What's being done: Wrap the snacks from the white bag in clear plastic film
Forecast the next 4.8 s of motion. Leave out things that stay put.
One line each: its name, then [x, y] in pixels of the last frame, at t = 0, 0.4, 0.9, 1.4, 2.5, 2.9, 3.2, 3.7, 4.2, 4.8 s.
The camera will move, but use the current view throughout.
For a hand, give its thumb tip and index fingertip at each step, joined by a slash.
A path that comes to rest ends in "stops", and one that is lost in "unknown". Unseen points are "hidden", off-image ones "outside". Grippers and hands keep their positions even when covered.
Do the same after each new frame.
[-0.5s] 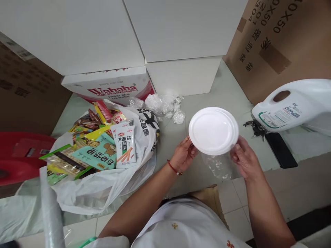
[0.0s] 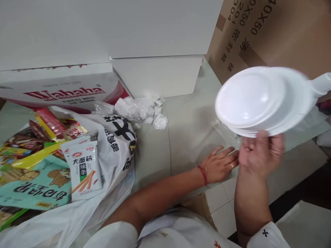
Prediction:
white plastic bowl: [261, 101] [257, 79] [209, 73] stops
clear plastic film sheet: [229, 134] [229, 134] [229, 134] [221, 148] [188, 157] [183, 159] [180, 159] [176, 161] [177, 161] [178, 168]
left hand: [231, 168]/[238, 162] [226, 158]/[230, 155] [208, 165]/[213, 159] [196, 173]/[191, 172] [156, 165]/[158, 153] [162, 175]/[171, 161] [166, 184]/[168, 164] [164, 186]/[166, 165] [162, 187]/[165, 166] [165, 202]/[161, 178]
right hand: [259, 132]/[261, 134] [259, 105]/[258, 107] [234, 71]/[227, 82] [211, 170]/[208, 162] [189, 158]/[185, 154] [202, 171]/[197, 170] [185, 166]/[179, 165] [185, 165]/[179, 165] [197, 168]/[193, 169] [201, 179]/[195, 172]

